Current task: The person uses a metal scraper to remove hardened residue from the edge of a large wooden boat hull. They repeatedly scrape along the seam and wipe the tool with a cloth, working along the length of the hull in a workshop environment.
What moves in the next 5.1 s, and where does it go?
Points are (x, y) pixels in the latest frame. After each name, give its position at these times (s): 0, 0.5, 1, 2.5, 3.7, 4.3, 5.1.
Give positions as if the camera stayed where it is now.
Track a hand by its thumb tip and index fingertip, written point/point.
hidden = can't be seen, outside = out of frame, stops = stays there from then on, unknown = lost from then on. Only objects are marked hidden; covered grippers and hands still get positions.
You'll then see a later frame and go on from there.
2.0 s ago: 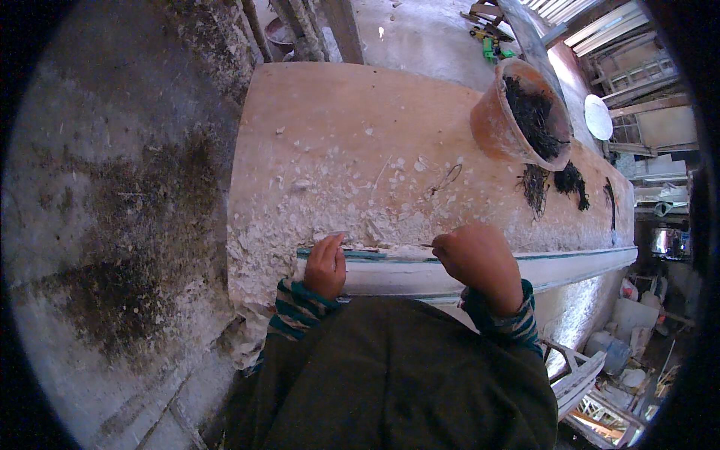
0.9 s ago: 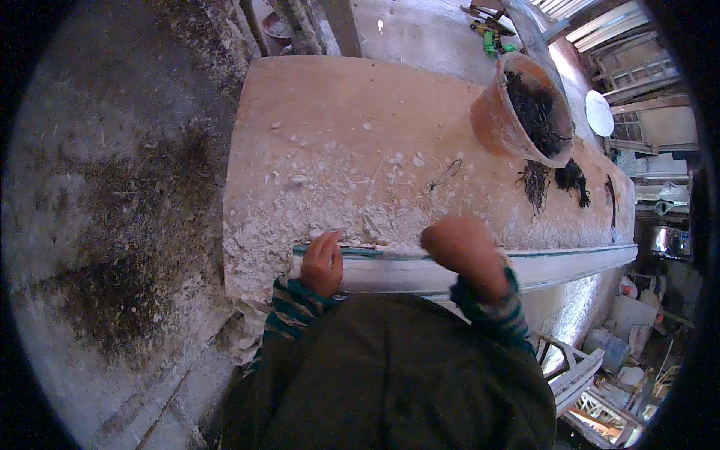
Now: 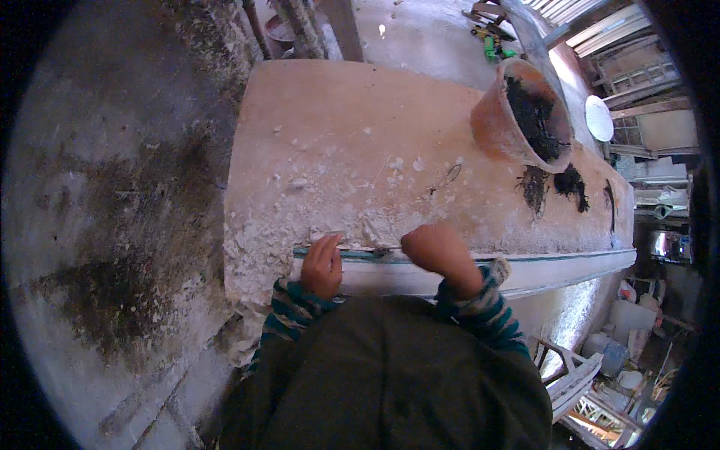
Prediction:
metal scraper: (396, 250) (436, 240) (486, 233) (419, 269) (408, 277) (426, 279) (474, 274)
plaster-covered paintbrush: (496, 271) (496, 271) (496, 271) (309, 256) (315, 261) (322, 259) (298, 252)
left hand: (334, 252)/(337, 236) (332, 251)/(333, 233) (351, 249)/(356, 232) (281, 240)/(279, 227) (298, 264)/(280, 248) (304, 260)/(293, 246) (280, 241)/(269, 232)
right hand: (414, 247)/(419, 249) (446, 243)/(449, 246) (495, 248)/(495, 239) (425, 283)/(423, 270) (423, 302)/(413, 283) (430, 303)/(430, 285) (469, 291)/(487, 276)

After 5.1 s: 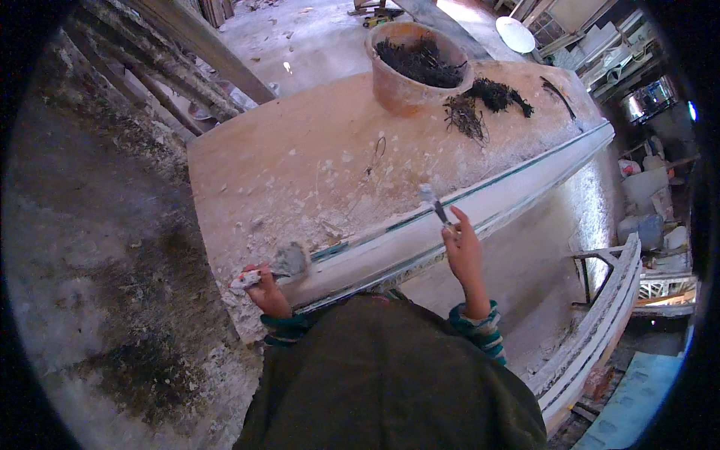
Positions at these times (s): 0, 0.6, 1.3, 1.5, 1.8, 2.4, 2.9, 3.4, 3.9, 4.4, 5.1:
metal scraper: (441, 214) (409, 287) (375, 304) (377, 284) (355, 289) (322, 302) (422, 298) (345, 311) (347, 298) (388, 274) (382, 272)
plaster-covered paintbrush: (276, 269) (251, 290) (272, 365) (278, 372) (283, 375) (254, 347) (301, 311) (292, 307) (294, 302) (294, 287) (302, 289)
left hand: (263, 270)/(252, 267) (238, 292)/(228, 285) (259, 376)/(252, 368) (264, 384)/(259, 377) (272, 389)/(265, 382) (240, 358)/(240, 349) (297, 316)/(286, 312) (290, 308)/(279, 306) (290, 304)/(279, 301) (289, 291)/(278, 289) (299, 293)/(288, 290)
right hand: (445, 231)/(454, 209) (420, 301)/(422, 282) (389, 303)/(383, 295) (394, 288)/(388, 278) (374, 292)/(367, 283) (341, 307)/(333, 299) (414, 314)/(418, 308) (335, 320)/(337, 320) (338, 301)/(347, 297) (369, 276)/(379, 278) (367, 277)/(381, 277)

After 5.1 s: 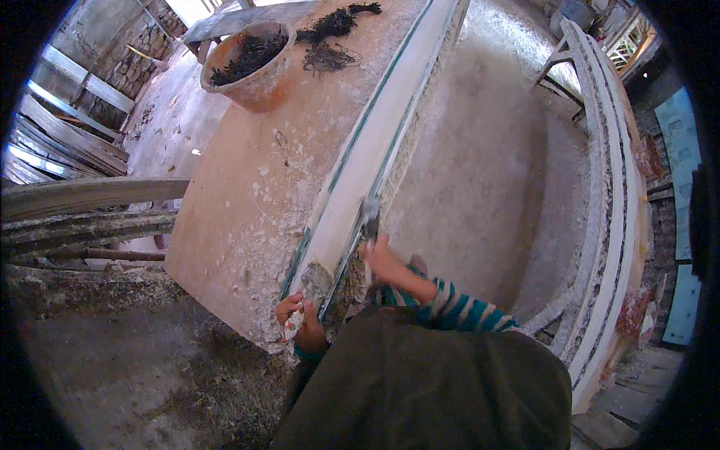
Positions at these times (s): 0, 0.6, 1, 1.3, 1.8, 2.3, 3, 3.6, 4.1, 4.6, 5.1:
metal scraper: (370, 231) (374, 230) (370, 228) (391, 184) (422, 118) (481, 123) (447, 153) (436, 158) (403, 183) (397, 169) (407, 149)
plaster-covered paintbrush: (307, 297) (311, 285) (324, 268) (339, 254) (384, 185) (408, 154) (359, 250) (377, 153) (356, 218) (360, 212) (361, 209)
left hand: (308, 302)/(296, 306) (309, 291)/(300, 295) (322, 274)/(310, 276) (339, 261)/(327, 262) (387, 192)/(379, 190) (410, 159)/(403, 151) (366, 253)/(362, 254) (381, 161)/(376, 159) (357, 223)/(351, 226) (361, 220)/(354, 220) (362, 216)/(355, 217)
right hand: (360, 246)/(375, 235) (364, 235)/(376, 228) (363, 227)/(382, 220) (381, 195)/(396, 194) (416, 118)/(419, 123) (480, 124)/(479, 130) (448, 156)/(447, 162) (441, 161)/(438, 168) (403, 188)/(406, 194) (395, 175)/(400, 180) (404, 154)/(408, 162)

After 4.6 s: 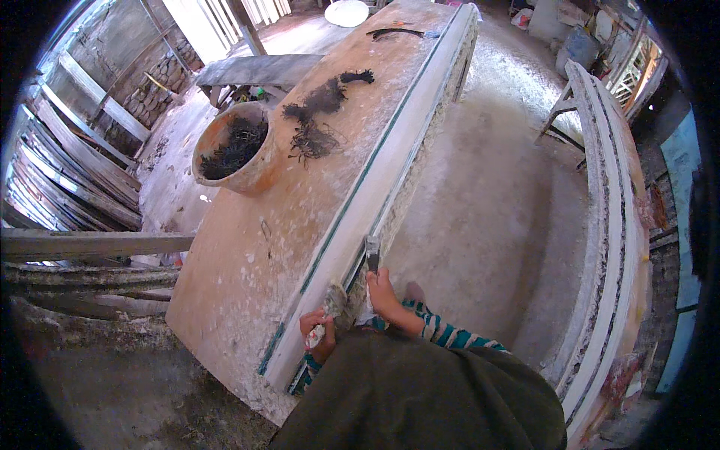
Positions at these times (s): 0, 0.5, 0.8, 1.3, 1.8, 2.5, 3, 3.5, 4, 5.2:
metal scraper: (372, 265) (383, 245) (383, 238) (393, 221) (392, 208) (466, 180) (455, 178) (432, 199) (413, 217) (416, 180)
plaster-covered paintbrush: (328, 312) (331, 309) (329, 310) (331, 310) (330, 308) (419, 185) (403, 225) (382, 234) (360, 258) (360, 256)
left hand: (329, 318)/(322, 320) (332, 314)/(324, 316) (331, 314)/(323, 317) (331, 315)/(323, 317) (332, 314)/(323, 315) (422, 191)/(418, 188) (410, 231)/(411, 227) (387, 240)/(384, 239) (366, 263)/(362, 264) (362, 260)/(358, 263)
right hand: (368, 273)/(375, 275) (379, 252)/(385, 257) (378, 246)/(384, 249) (388, 226)/(396, 231) (389, 212)/(395, 218) (468, 179)/(464, 186) (457, 177)/(456, 185) (436, 200)/(436, 202) (412, 220)/(414, 227) (414, 180)/(415, 187)

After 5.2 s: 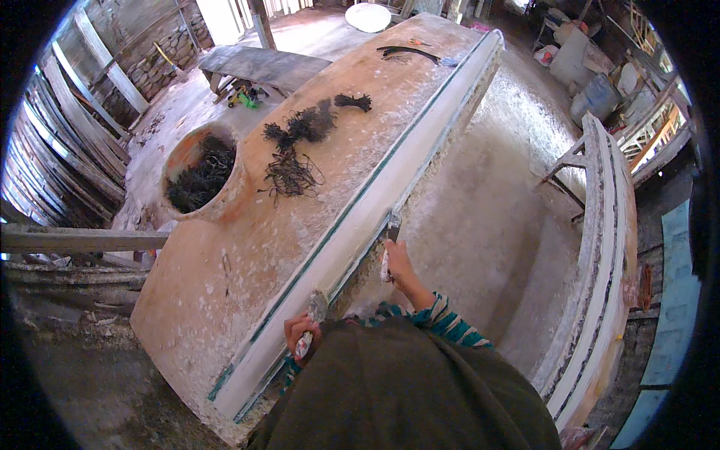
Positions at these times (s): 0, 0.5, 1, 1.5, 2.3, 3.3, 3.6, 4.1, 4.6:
metal scraper: (390, 238) (402, 226) (397, 227) (394, 230) (443, 233) (411, 226) (399, 228) (402, 211) (401, 220)
plaster-covered paintbrush: (313, 318) (312, 319) (310, 319) (310, 316) (382, 231) (358, 259) (370, 246) stops
left hand: (315, 322)/(310, 326) (313, 322)/(308, 325) (311, 323)/(306, 326) (311, 321)/(305, 323) (384, 237)/(382, 236) (360, 265)/(354, 267) (371, 253)/(370, 252) (372, 249)/(369, 246) (373, 251)/(369, 245)
right hand: (388, 238)/(389, 245) (401, 222)/(398, 231) (392, 231)/(394, 237) (390, 233)/(395, 236) (445, 225)/(437, 231) (410, 229)/(410, 234) (395, 232)/(398, 234) (398, 214)/(401, 220) (396, 222)/(400, 227)

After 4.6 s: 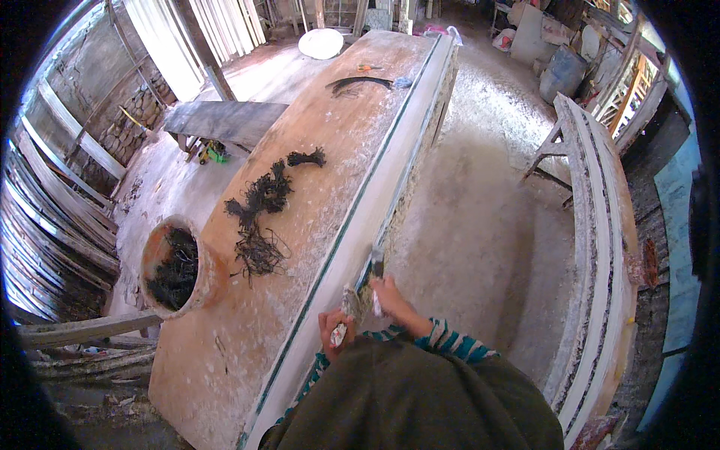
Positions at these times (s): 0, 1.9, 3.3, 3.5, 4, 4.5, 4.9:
metal scraper: (377, 273) (464, 257) (408, 229) (413, 228) (418, 220) (406, 243) (412, 240)
plaster-covered paintbrush: (345, 312) (396, 210) (329, 329) (320, 335) (314, 335) stops
left hand: (350, 318)/(343, 315) (400, 218)/(400, 218) (330, 335)/(325, 339) (320, 339)/(315, 343) (316, 340)/(309, 342) stops
right hand: (371, 278)/(377, 280) (463, 255)/(462, 263) (409, 235)/(409, 231) (411, 231)/(411, 227) (411, 234)/(411, 225) (408, 247)/(409, 243) (409, 253)/(410, 243)

